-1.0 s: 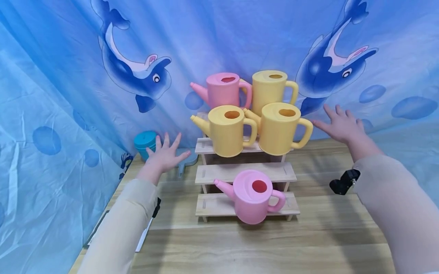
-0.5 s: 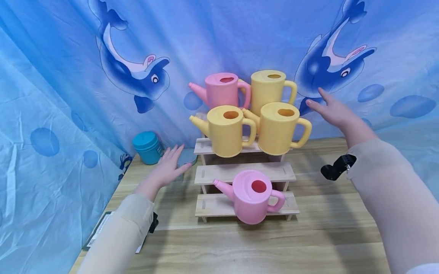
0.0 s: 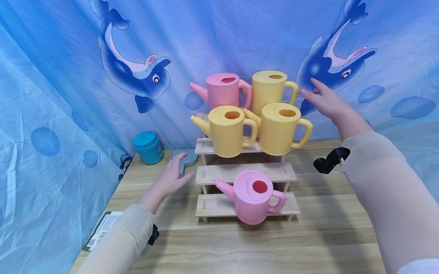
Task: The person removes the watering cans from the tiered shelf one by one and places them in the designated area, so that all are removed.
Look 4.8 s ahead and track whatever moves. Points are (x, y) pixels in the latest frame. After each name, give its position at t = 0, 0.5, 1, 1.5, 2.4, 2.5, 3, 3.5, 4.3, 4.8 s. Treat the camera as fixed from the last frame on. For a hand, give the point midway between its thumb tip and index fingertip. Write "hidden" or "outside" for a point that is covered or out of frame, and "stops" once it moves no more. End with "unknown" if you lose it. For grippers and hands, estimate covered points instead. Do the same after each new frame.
yellow watering can: (269, 90) (269, 90) (269, 90) (269, 90) (272, 89) (274, 89) (290, 89) (322, 101) (314, 146) (310, 153)
left hand: (185, 164) (190, 183) (193, 198) (198, 205) stops

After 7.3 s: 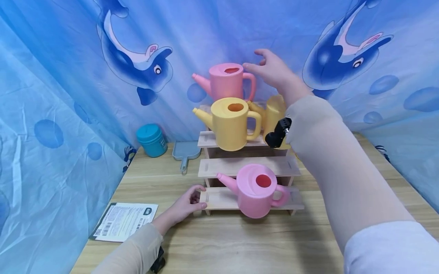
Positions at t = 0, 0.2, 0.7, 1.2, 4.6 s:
coral pink watering can: (226, 81) (226, 81) (227, 82) (235, 81) (353, 146)
right hand: (247, 55) (237, 56) (230, 62) (238, 65) (364, 133)

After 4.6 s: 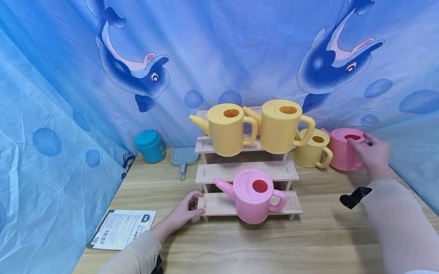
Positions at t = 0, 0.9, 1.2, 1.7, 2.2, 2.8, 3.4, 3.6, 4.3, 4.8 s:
yellow watering can: (280, 126) (280, 126) (280, 126) (280, 126) (280, 126) (278, 129) (282, 129) (285, 129) (315, 129) (332, 138)

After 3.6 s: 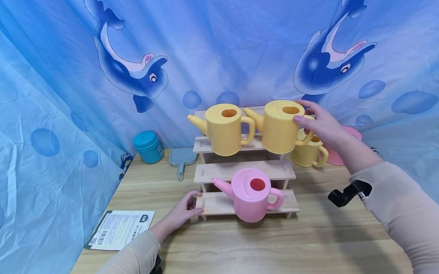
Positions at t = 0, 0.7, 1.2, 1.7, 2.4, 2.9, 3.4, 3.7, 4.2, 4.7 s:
yellow watering can: (281, 126) (308, 126) (325, 135) (324, 147) (316, 165) (319, 166) (316, 166) (311, 167) stops
right hand: (294, 108) (327, 108) (346, 119) (343, 134) (332, 154) (333, 157) (328, 158) (335, 146) (303, 118) (258, 113)

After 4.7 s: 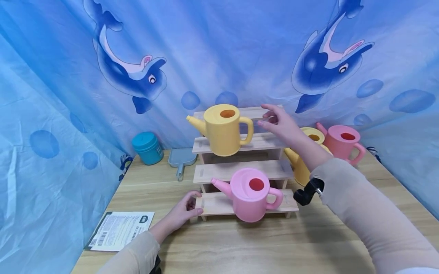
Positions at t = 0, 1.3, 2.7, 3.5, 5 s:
yellow watering can: (223, 130) (228, 129) (280, 127) (332, 127) (362, 162)
right hand: (256, 113) (233, 111) (292, 108) (355, 111) (388, 155)

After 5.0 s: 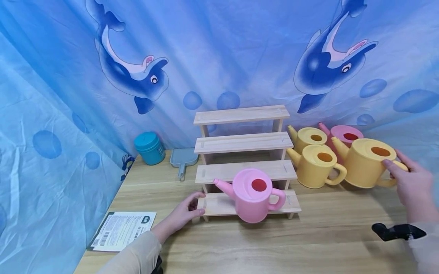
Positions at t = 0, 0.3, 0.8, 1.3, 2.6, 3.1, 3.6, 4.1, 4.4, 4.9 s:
light pink watering can: (252, 196) (252, 196) (252, 196) (252, 196) (252, 196) (252, 196) (252, 196) (251, 196) (251, 196) (268, 195)
right hand: (392, 156) (386, 162) (384, 165) (391, 151) (289, 150) (269, 168) (259, 179) (257, 182) (258, 182) (272, 183)

